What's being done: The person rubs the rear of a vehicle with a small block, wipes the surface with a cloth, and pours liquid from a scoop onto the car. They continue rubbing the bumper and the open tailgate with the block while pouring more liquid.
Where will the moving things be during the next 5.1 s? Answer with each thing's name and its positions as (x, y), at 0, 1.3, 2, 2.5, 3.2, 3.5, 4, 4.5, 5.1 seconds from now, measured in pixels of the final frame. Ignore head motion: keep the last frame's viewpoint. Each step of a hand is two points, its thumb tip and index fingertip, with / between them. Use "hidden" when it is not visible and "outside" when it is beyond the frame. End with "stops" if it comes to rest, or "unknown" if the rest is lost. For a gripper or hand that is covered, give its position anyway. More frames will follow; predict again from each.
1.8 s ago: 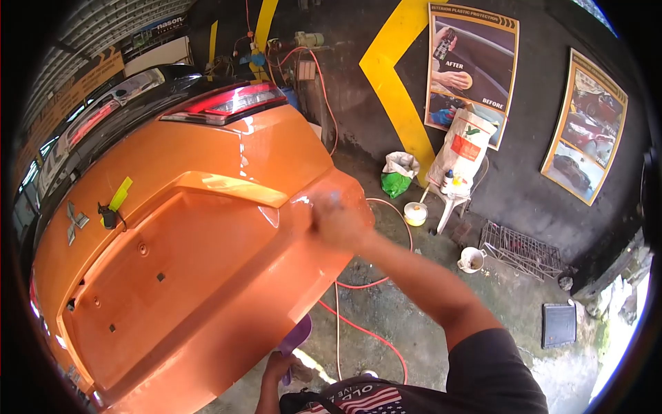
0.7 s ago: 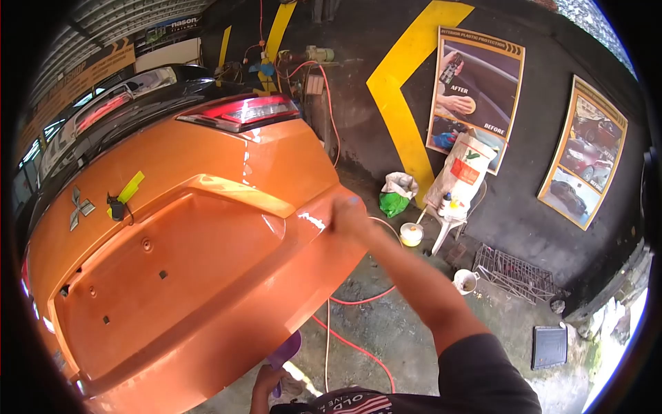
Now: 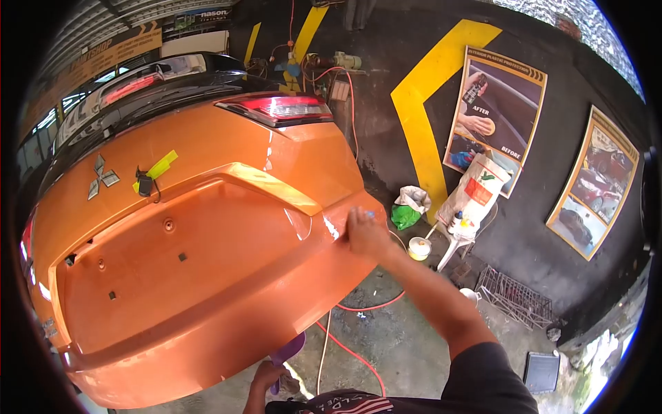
purple plastic scoop: (290, 348) (241, 382) outside outside (150, 411) (142, 403) (125, 393) (122, 386) (120, 386)
small beige cloth: (291, 384) hidden outside outside outside outside (116, 405) (114, 401) (111, 398)
left hand: (286, 371)/(282, 371) (246, 409)/(244, 408) outside outside outside outside (117, 401)/(122, 400) (114, 395)/(117, 393) (111, 394)/(115, 392)
right hand: (354, 233)/(358, 210) outside/(371, 412) outside outside unknown

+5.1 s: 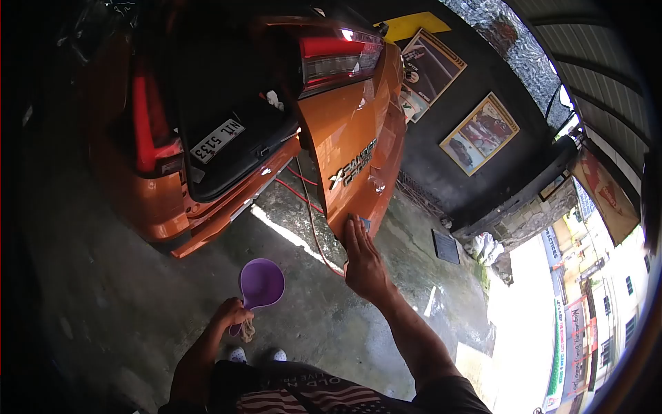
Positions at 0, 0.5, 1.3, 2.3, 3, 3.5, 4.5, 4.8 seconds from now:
purple plastic scoop: (261, 284) (256, 282) (248, 286) (253, 294) (259, 291) (278, 296) (399, 248) (390, 220)
small blue sanding block: (364, 225) (371, 216) hidden hidden hidden hidden hidden (410, 188)
small beige cloth: (247, 329) (242, 329) (237, 333) (236, 339) (240, 334) (255, 333) (385, 274) (376, 243)
left hand: (250, 316)/(244, 313) (246, 316)/(240, 314) (240, 319)/(234, 317) (241, 326)/(235, 324) (245, 321)/(237, 319) (263, 321)/(256, 319) (391, 266)/(388, 268) (382, 233)/(377, 235)
right hand: (361, 246)/(358, 213) (360, 245)/(357, 212) (361, 239)/(361, 206) (355, 243)/(353, 212) (366, 231)/(362, 199) (400, 238)/(399, 230) (395, 251)/(393, 248) (411, 183)/(408, 178)

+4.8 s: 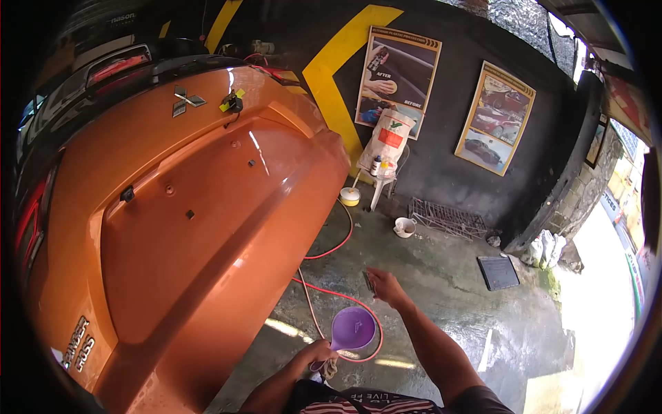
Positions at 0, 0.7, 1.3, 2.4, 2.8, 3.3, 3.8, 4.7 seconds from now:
purple plastic scoop: (353, 329) (303, 292) (304, 278) (302, 280) (302, 279) (305, 276) (305, 281) (326, 266)
small blue sanding block: (368, 280) (319, 154) (331, 145) (341, 141) (333, 144) hidden hidden hidden
small beige cloth: (328, 369) (310, 335) (320, 319) (320, 321) (322, 315) (325, 312) (326, 317) (336, 306)
left hand: (335, 355)/(332, 355) (308, 321)/(304, 325) (313, 306)/(309, 311) (315, 307)/(310, 312) (316, 301)/(311, 307) (318, 301)/(314, 307) (319, 305)/(315, 311) (334, 294)/(328, 298)
right hand: (367, 272)/(365, 262) (321, 167)/(314, 151) (320, 163)/(317, 150) (333, 153)/(330, 142) (329, 149)/(329, 138) (331, 145)/(330, 137) (331, 145)/(329, 136) (337, 271)/(324, 265)

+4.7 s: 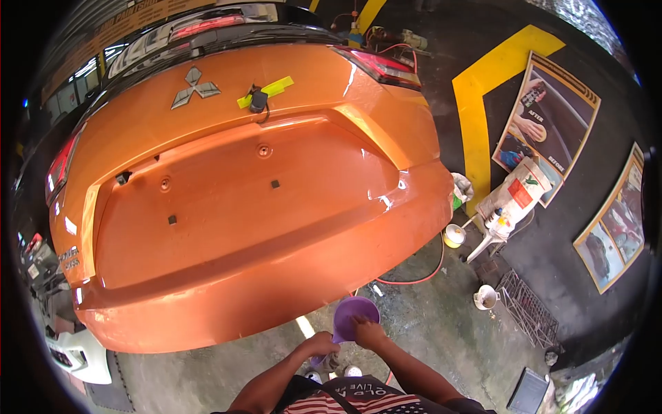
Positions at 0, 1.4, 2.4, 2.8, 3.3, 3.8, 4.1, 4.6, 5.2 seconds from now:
purple plastic scoop: (354, 318) (323, 320) (322, 328) (320, 327) (325, 327) stops
small beige cloth: (331, 361) (306, 361) (303, 370) (301, 371) (306, 372) (306, 369) stops
left hand: (337, 350)/(332, 348) (309, 348)/(306, 346) (306, 359)/(303, 357) (306, 358)/(303, 355) (307, 358)/(306, 356) (311, 356)/(308, 354) stops
right hand: (360, 331)/(351, 317) (371, 192)/(374, 165) stops

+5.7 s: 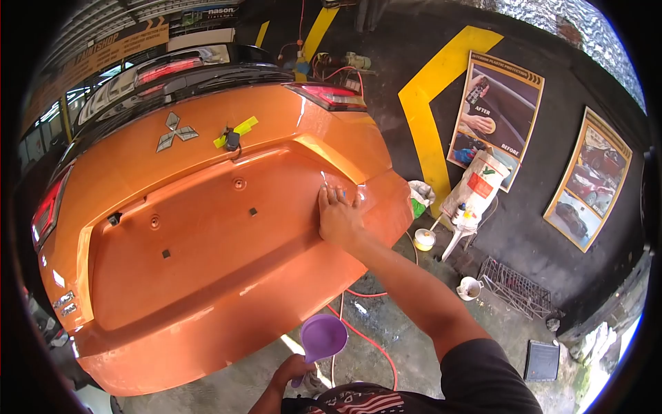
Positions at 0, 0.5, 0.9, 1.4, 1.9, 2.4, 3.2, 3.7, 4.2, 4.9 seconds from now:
purple plastic scoop: (324, 336) (322, 336) (318, 339) (317, 340) (304, 343) (322, 340) (350, 334) (340, 332) (289, 354) (277, 361)
small blue sanding block: (339, 195) (340, 196) (345, 192) hidden hidden hidden hidden hidden (376, 234) (342, 251)
small beige cloth: (311, 381) (310, 381) (308, 383) (308, 384) (295, 385) (308, 384) (350, 378) (344, 377) (296, 399) (282, 406)
left hand: (313, 367)/(310, 367) (312, 368)/(309, 367) (310, 371)/(307, 370) (308, 372)/(305, 370) (297, 374)/(293, 372) (313, 371)/(309, 371) (353, 366)/(347, 366) (342, 363)/(339, 365) (293, 386)/(290, 388) (279, 393)/(278, 392)
right hand: (332, 212)/(331, 185) (328, 211)/(330, 185) (327, 210)/(331, 184) (347, 191)/(348, 179) (418, 370)/(417, 368) (404, 394)/(405, 394) (351, 342)/(350, 341) (395, 230)/(403, 212) (345, 248)/(364, 228) (322, 259)/(342, 236)

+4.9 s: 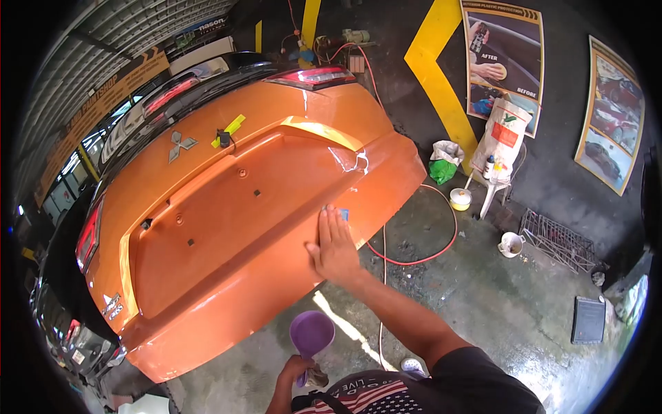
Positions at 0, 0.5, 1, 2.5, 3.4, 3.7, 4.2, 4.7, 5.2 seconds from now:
purple plastic scoop: (311, 333) (308, 334) (315, 326) (324, 321) (320, 326) (321, 328) (327, 329) (310, 396) outside
small blue sanding block: (342, 214) (388, 191) (402, 186) (422, 169) (403, 164) (374, 204) hidden hidden hidden
small beige cloth: (317, 378) (314, 378) (326, 372) (339, 367) (341, 368) (348, 367) (359, 367) (356, 413) hidden
left hand: (313, 364)/(313, 364) (311, 366)/(310, 366) (322, 357)/(320, 359) (333, 351)/(331, 354) (333, 356)/(331, 360) (340, 355)/(339, 358) (349, 358)/(348, 360) (346, 407)/(345, 407) outside
right hand: (325, 224)/(340, 199) (355, 204)/(375, 186) (368, 194)/(388, 177) (397, 171)/(413, 162) (382, 172)/(395, 156) (355, 226)/(367, 198) (358, 303)/(344, 283) (331, 339)/(326, 334) outside/(304, 412)

